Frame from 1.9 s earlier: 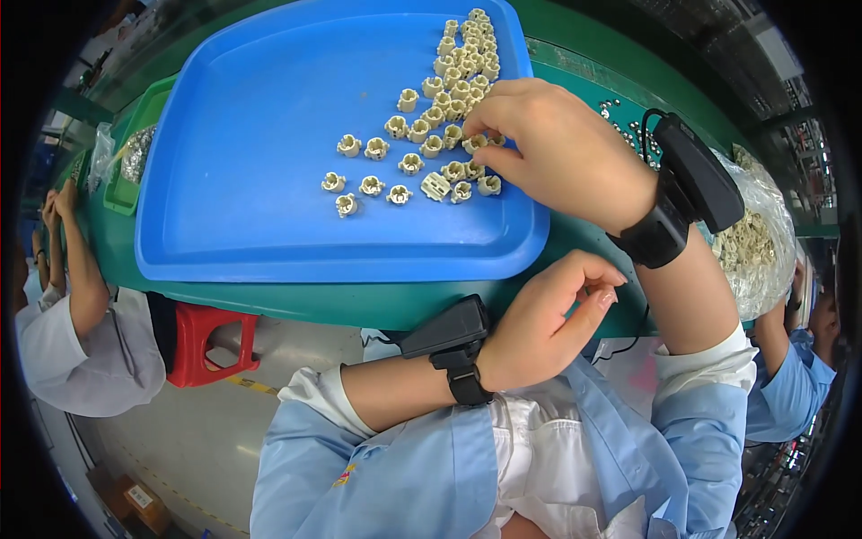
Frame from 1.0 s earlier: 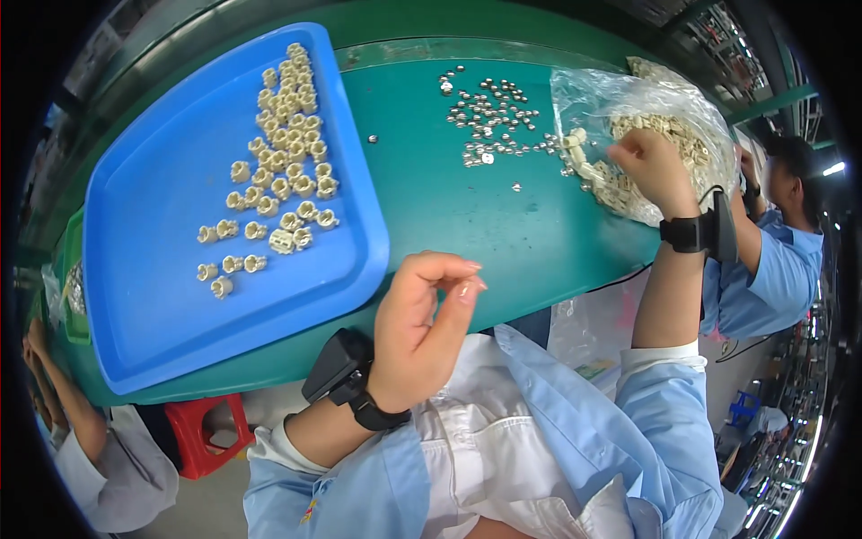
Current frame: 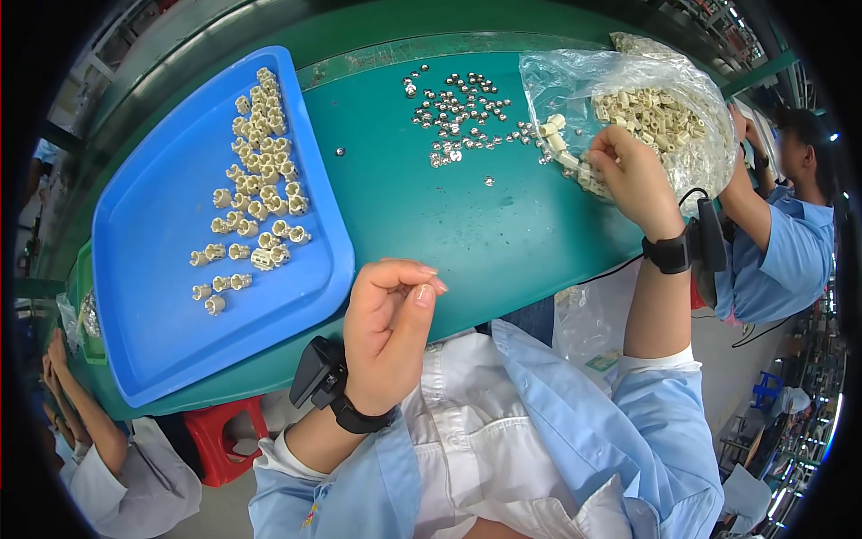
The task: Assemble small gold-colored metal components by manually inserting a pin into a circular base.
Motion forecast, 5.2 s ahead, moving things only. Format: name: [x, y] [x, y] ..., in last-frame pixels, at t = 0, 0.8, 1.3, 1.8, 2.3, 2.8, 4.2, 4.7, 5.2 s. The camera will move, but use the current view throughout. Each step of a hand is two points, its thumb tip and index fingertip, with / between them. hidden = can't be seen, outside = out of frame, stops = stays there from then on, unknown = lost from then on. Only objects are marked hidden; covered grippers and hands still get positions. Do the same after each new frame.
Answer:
cream plastic cylindrical base: [594, 160] [428, 267] [433, 279] [432, 283] [431, 287] [431, 284] [431, 279] [424, 283] [436, 289]
small round-headed metal pin: [489, 181] [489, 181] [489, 181] [484, 183] [489, 179] [494, 174] [442, 269] [431, 272] hidden
left hand: [428, 295]/[425, 277] [448, 292]/[421, 252] [450, 300]/[431, 264] unknown
right hand: [598, 156]/[601, 153] [451, 261]/[448, 255] [508, 167]/[508, 157] [501, 184]/[502, 174] [501, 179]/[505, 173] [506, 174]/[507, 162] [457, 267]/[442, 254] [445, 276]/[439, 265] [452, 281]/[449, 274]

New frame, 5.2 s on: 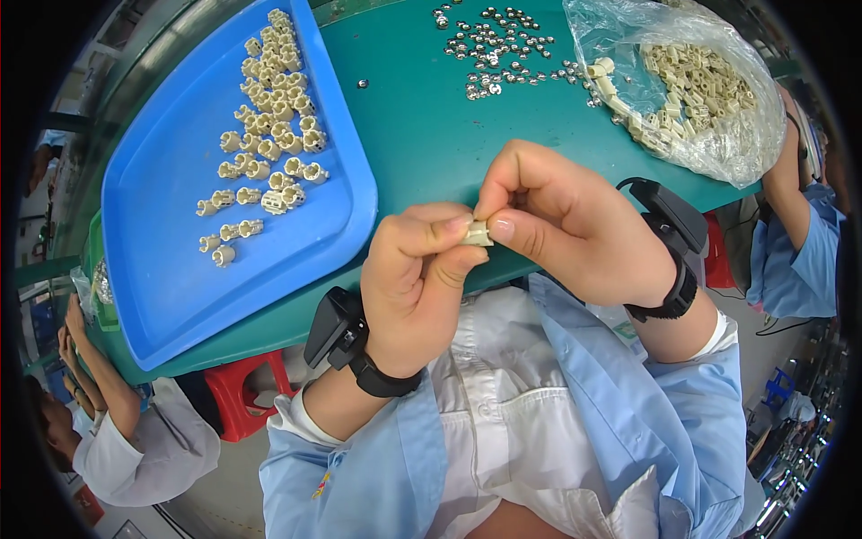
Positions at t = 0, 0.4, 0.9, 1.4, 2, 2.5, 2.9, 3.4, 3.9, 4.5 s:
cream plastic cylindrical base: [477, 233] [482, 238] [480, 250] [468, 240] [464, 239] [482, 258] [471, 250] [461, 251] [459, 230] [256, 90]
left hand: [477, 256]/[458, 232] [489, 260]/[463, 237] [492, 261]/[476, 249] [463, 258]/[448, 230] [461, 259]/[442, 230] [493, 267]/[482, 259] [477, 268]/[455, 243] [462, 272]/[441, 238] [419, 232]/[431, 197] [487, 240]/[490, 208]
right hand: [496, 225]/[493, 217] [495, 229]/[491, 222] [499, 242]/[490, 232] [493, 228]/[493, 224] [483, 236]/[477, 221] [499, 247]/[490, 238] [487, 248]/[475, 236] [478, 265]/[470, 244] [476, 238]/[458, 209] [285, 88]/[265, 70]

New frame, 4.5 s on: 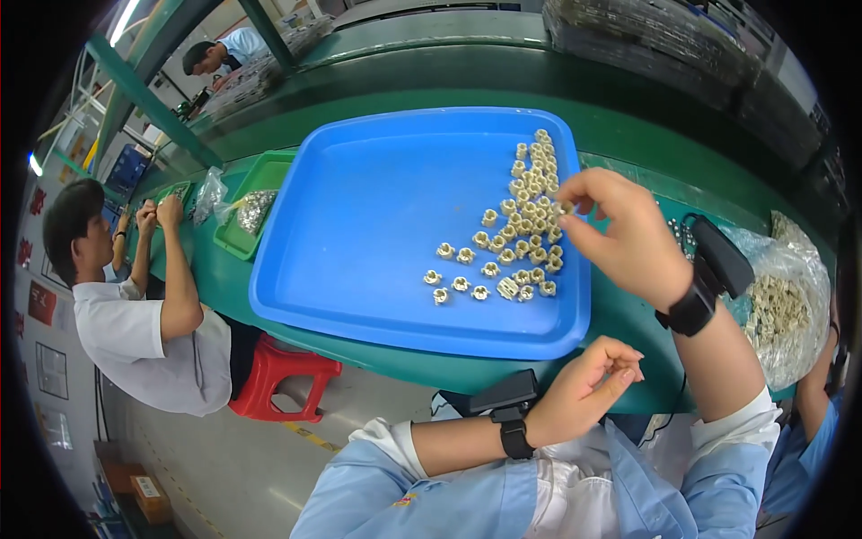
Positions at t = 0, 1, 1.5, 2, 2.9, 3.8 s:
cream plastic cylindrical base: [563, 210] [497, 180] [511, 186] stops
cream plastic cylindrical base: hidden hidden hidden hidden [731, 270] [643, 328]
left hand: [626, 373]/[634, 355] [637, 381]/[642, 372] [634, 382]/[640, 373] [623, 372]/[630, 361] [642, 352]/[645, 343] [641, 332]/[640, 316]
right hand: [574, 221]/[571, 201] [510, 182]/[505, 171] [599, 178]/[590, 164] [698, 242]/[698, 238] [727, 283]/[726, 273] [669, 261]/[671, 249]

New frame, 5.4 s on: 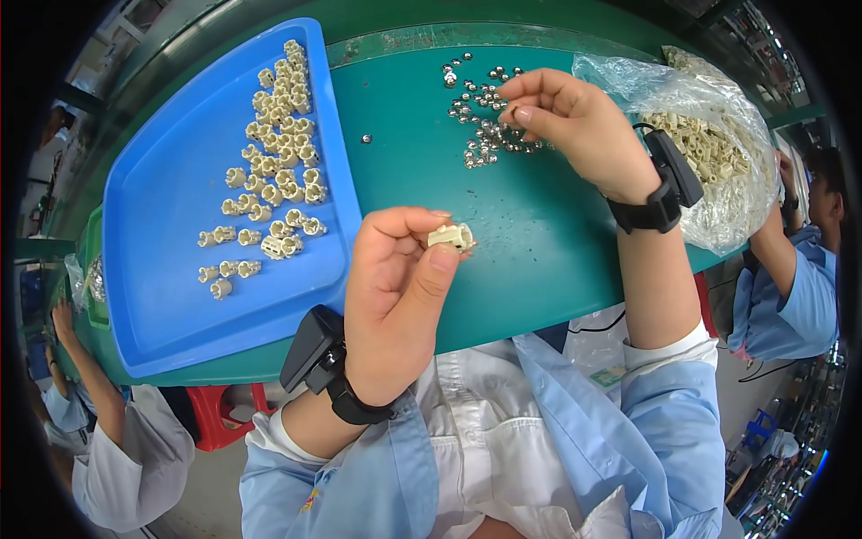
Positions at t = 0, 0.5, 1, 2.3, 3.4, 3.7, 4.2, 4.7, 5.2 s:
cream plastic cylindrical base: hidden [451, 227] [449, 231] [456, 245] [452, 241] [442, 246] [455, 220] [243, 148] [242, 147]
small round-headed metal pin: [513, 115] [484, 201] [465, 224] hidden hidden [437, 242] hidden hidden hidden
right hand: [517, 111]/[506, 104] [495, 197]/[474, 175] [478, 229]/[465, 204] [471, 248]/[476, 231] [465, 246]/[473, 227] [453, 262]/[455, 228] [467, 235]/[466, 200] [261, 147]/[254, 120] [251, 137]/[253, 119]

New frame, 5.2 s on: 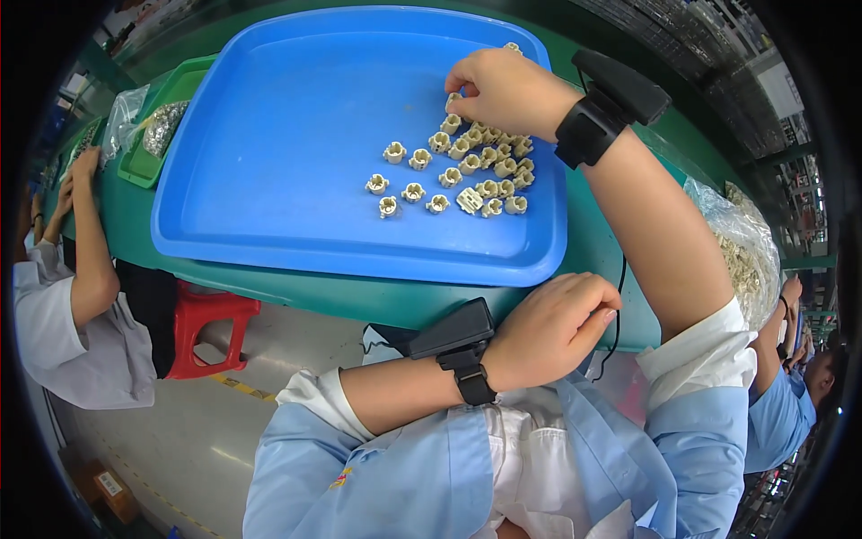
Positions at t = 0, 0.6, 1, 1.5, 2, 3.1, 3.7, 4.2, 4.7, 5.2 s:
cream plastic cylindrical base: hidden hidden hidden [660, 285] [602, 281] [596, 295] [596, 294] [600, 300] stops
left hand: [606, 315]/[608, 306] [613, 320]/[613, 313] [608, 312]/[608, 306] [630, 288]/[630, 282] [598, 282]/[604, 260] [590, 275]/[594, 272] [592, 273]/[595, 282] [598, 282]/[600, 286] unknown
right hand: [462, 99]/[463, 85] [715, 250]/[719, 254] [706, 246]/[709, 241] [681, 284]/[685, 263] [628, 276]/[630, 266] [626, 202]/[628, 200] [616, 211]/[619, 205] [605, 219]/[611, 215] stops

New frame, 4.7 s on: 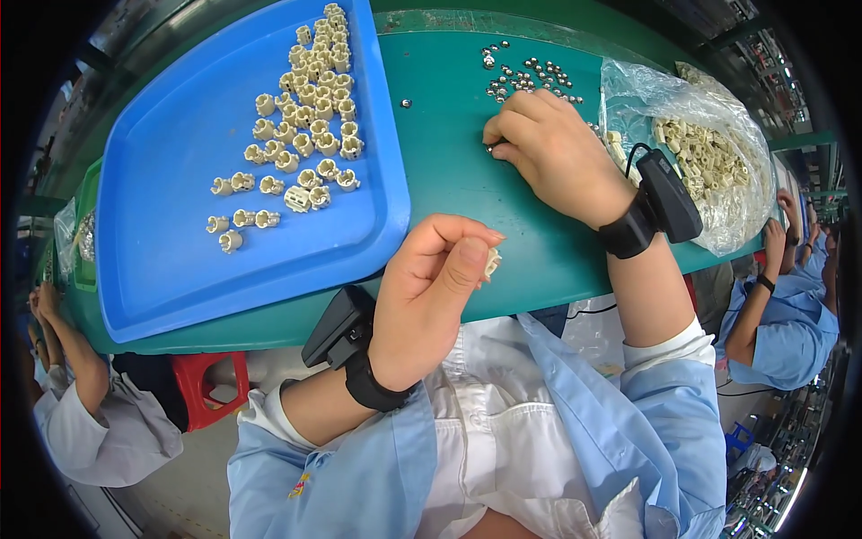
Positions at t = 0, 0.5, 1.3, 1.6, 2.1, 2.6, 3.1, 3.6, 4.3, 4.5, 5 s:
cream plastic cylindrical base: [492, 262] [493, 263] [482, 249] [481, 248] [482, 238] [475, 230] [474, 228] [472, 239] [266, 80] [260, 70] [263, 83]
small round-headed metal pin: hidden hidden [509, 133] [512, 152] [505, 208] [488, 223] hidden hidden hidden hidden hidden
right hand: [511, 146]/[511, 137] [512, 148]/[513, 140] [521, 138]/[516, 126] [525, 146]/[518, 137] [519, 202]/[513, 195] [511, 226]/[504, 210] [490, 229]/[486, 212] [485, 248]/[481, 220] [295, 61]/[300, 54] [272, 59]/[277, 51] [357, 24]/[362, 19]

